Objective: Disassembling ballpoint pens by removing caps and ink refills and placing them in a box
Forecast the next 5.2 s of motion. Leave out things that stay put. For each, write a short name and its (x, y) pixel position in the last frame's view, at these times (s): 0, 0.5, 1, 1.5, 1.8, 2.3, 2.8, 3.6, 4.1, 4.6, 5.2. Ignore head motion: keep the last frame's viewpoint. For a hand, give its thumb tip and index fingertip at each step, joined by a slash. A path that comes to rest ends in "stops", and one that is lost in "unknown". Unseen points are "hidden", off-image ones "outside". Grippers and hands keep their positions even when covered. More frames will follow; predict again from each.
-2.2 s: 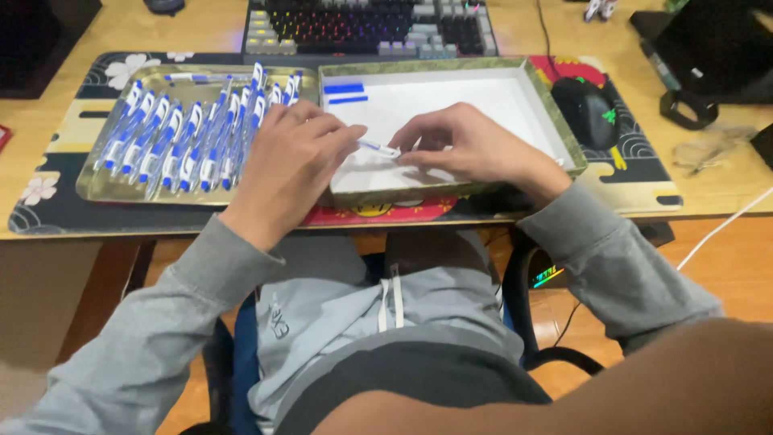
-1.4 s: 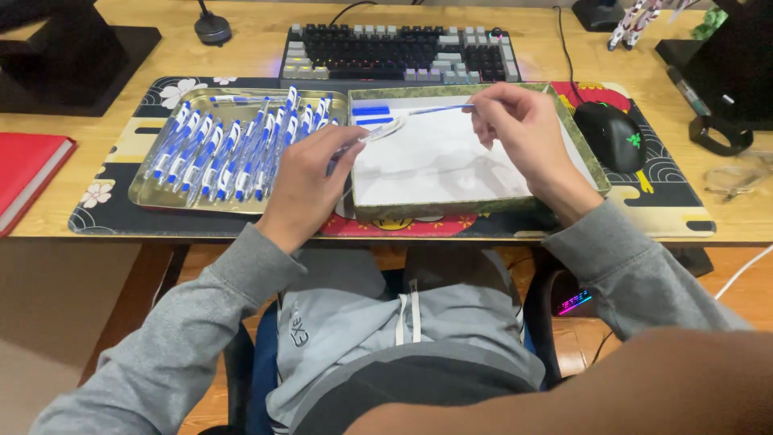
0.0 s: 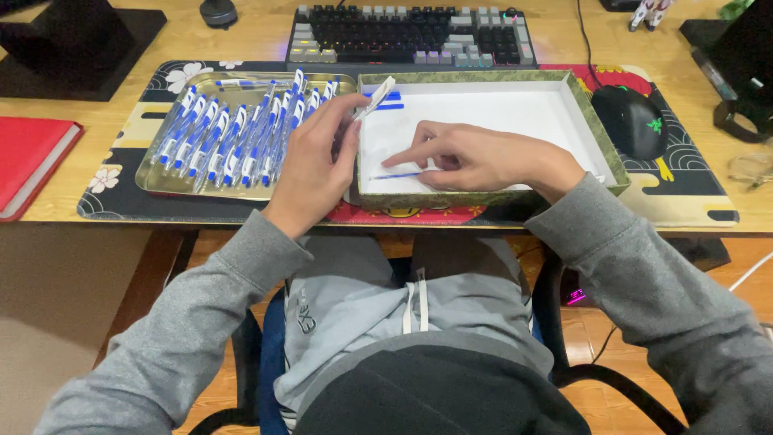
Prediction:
clear pen barrel with white clip: (370, 104) (371, 105) (386, 128) (388, 134) (384, 133) (386, 130) (388, 126) (390, 117) (393, 116) (389, 118) (393, 123)
thin blue ink refill: (399, 175) hidden hidden hidden hidden hidden hidden (418, 197) stops
left hand: (357, 121)/(372, 98) (358, 121)/(373, 100) (373, 139)/(394, 124) (372, 138)/(385, 126) (373, 135)/(383, 125) (372, 131)/(378, 121) (373, 125)/(382, 114) (381, 116)/(387, 103) (382, 114)/(388, 100) (378, 116)/(382, 105) (376, 117)/(385, 108)
right hand: (423, 176)/(389, 168) (410, 181)/(395, 186) (417, 134)/(406, 132) (424, 150)/(413, 146) (422, 154)/(411, 153) (429, 146)/(414, 146) (425, 140)/(415, 154) (423, 131)/(413, 139) (424, 130)/(416, 138) (424, 130)/(414, 140) (427, 139)/(418, 146)

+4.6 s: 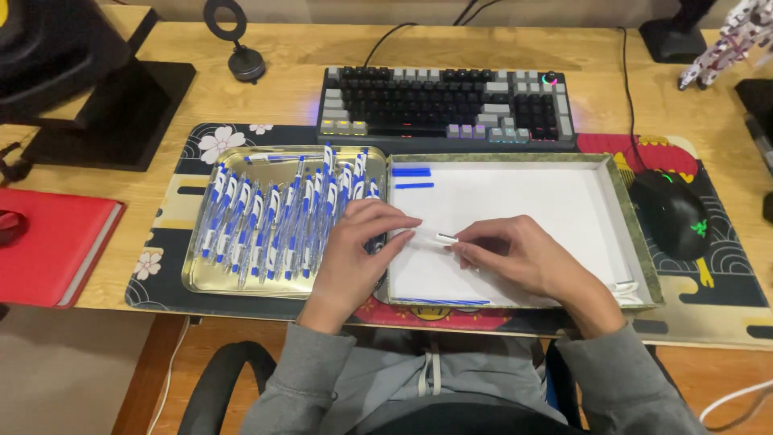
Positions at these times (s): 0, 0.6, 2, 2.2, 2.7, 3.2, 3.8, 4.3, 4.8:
clear pen barrel with white clip: (423, 234) (427, 237) (434, 234) (433, 236) (440, 274) (433, 285) (438, 280) (437, 279) (445, 277)
left hand: (413, 236)/(417, 226) (410, 237)/(420, 232) (416, 239)/(432, 234) (414, 245)/(430, 237) (423, 285)/(432, 276) (416, 297)/(430, 279) (416, 278)/(428, 289) (406, 282)/(422, 288) (425, 274)/(440, 287)
right hand: (458, 250)/(447, 250) (460, 251)/(449, 250) (451, 251)/(449, 260) (450, 256)/(446, 262) (455, 287)/(464, 303) (461, 293)/(451, 289) (458, 298)/(450, 284) stops

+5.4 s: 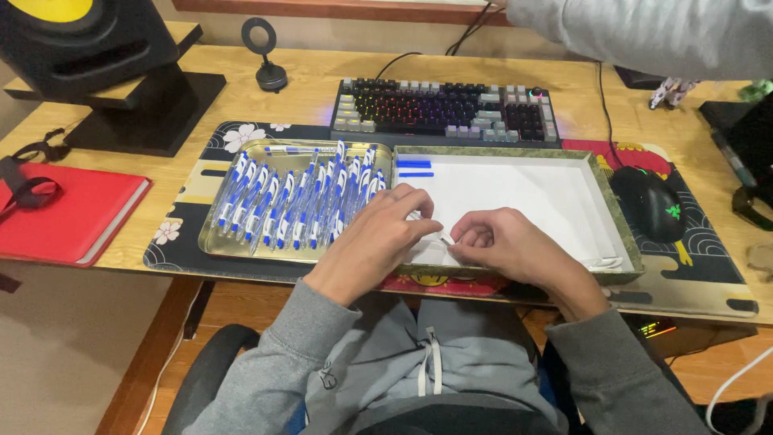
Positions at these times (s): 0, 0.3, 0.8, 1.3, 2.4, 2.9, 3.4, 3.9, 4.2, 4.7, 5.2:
clear pen barrel with white clip: (440, 238) (443, 237) (466, 190) (499, 154) (560, 235) (566, 261) (564, 259) stops
left hand: (417, 232)/(435, 237) (422, 227)/(443, 233) (471, 246)/(490, 247) (425, 184)/(452, 166) (404, 191)/(417, 193) (414, 199)/(425, 197) (455, 278)/(432, 281) (430, 280)/(412, 278) (438, 286)/(411, 280) (403, 278)/(398, 267) (429, 289)/(411, 281)
right hand: (454, 258)/(449, 249) (456, 257)/(451, 248) (456, 252)/(460, 242) (498, 195)/(493, 205) (583, 220)/(573, 220) (587, 267)/(592, 261) (586, 266)/(589, 258) (587, 266)/(587, 257) (584, 267)/(587, 258) (586, 266)/(588, 260) (580, 264)/(583, 252)

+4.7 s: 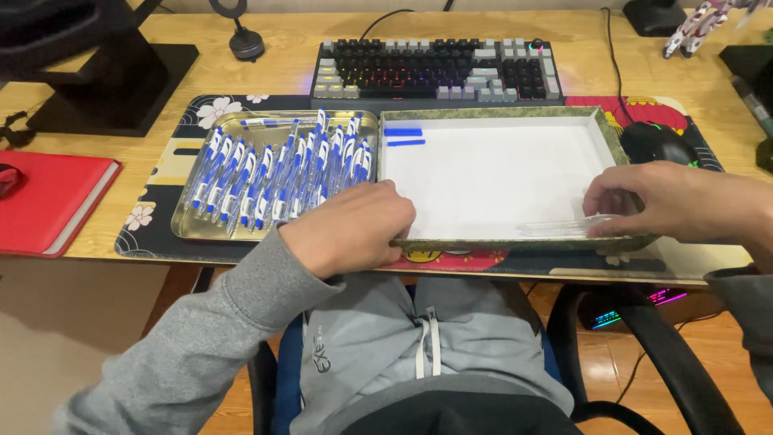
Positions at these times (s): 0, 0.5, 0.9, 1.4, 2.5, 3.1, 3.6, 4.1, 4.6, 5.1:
thin blue ink refill: hidden hidden hidden (421, 246) (445, 215) hidden hidden hidden hidden hidden
left hand: (393, 253)/(387, 241) (420, 262)/(400, 255) (410, 259)/(391, 252) (409, 253)/(408, 248) (383, 223)/(385, 217) (421, 227)/(419, 228) (459, 242)/(445, 212) (452, 227)/(435, 196) (452, 222)/(447, 186) (425, 272)/(397, 263)
right hand: (594, 231)/(597, 224) (588, 229)/(591, 216) (502, 237)/(496, 226) (450, 268)/(430, 252) (473, 227)/(467, 223) (452, 247)/(436, 247) (453, 232)/(435, 182) (449, 245)/(433, 227) (447, 232)/(442, 228) (529, 157)/(531, 157)

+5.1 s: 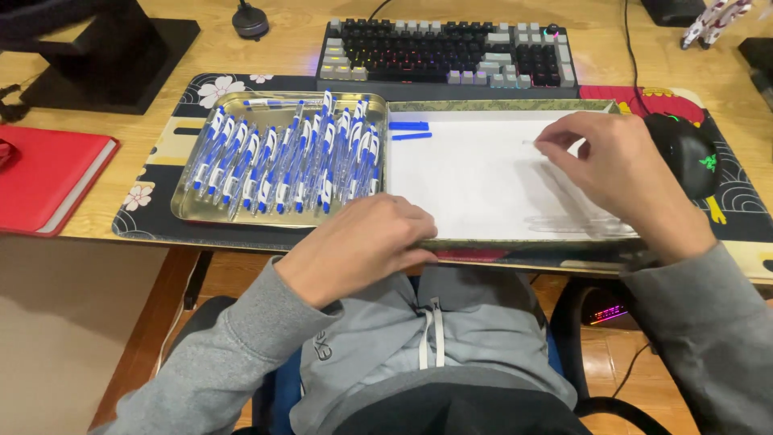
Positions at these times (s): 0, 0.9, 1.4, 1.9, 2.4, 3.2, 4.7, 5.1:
small clear pen tip piece: (529, 143) (581, 128) hidden hidden hidden hidden hidden hidden
left hand: (430, 262)/(402, 252) (423, 254)/(405, 242) (422, 255)/(387, 238) (399, 176)/(394, 178) (371, 176)/(368, 159) (357, 178)/(369, 156) (349, 164)/(333, 162) (346, 165)/(331, 167)
right hand: (540, 147)/(542, 147) (597, 130)/(594, 122) (575, 147)/(577, 143) (566, 158)/(569, 137) (560, 160)/(561, 134) stops

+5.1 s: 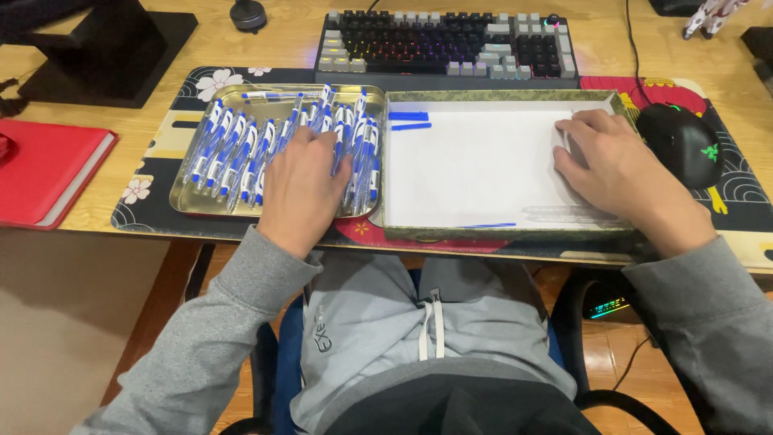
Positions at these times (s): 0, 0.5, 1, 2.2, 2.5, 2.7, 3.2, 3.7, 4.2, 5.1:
blue and white ballpoint pen: (337, 135) (338, 127) (413, 147) (431, 153) (431, 152) (432, 151) (429, 147) (430, 147) (433, 140) (456, 148)
left hand: (346, 158)/(330, 160) (339, 137)/(341, 118) (418, 154)/(414, 150) (424, 156)/(434, 157) (424, 155)/(432, 153) (422, 157)/(434, 152) (419, 157)/(428, 154) (423, 155)/(425, 155) (424, 156)/(430, 144) (434, 160)/(461, 139)
right hand: (558, 154)/(560, 126) (560, 154)/(561, 127) (541, 148)/(523, 141) (455, 188)/(433, 195) (458, 181)/(434, 185) (446, 188)/(426, 191) (432, 190)/(416, 197) (426, 202)/(425, 206) (446, 175)/(427, 185) (485, 122)/(489, 157)

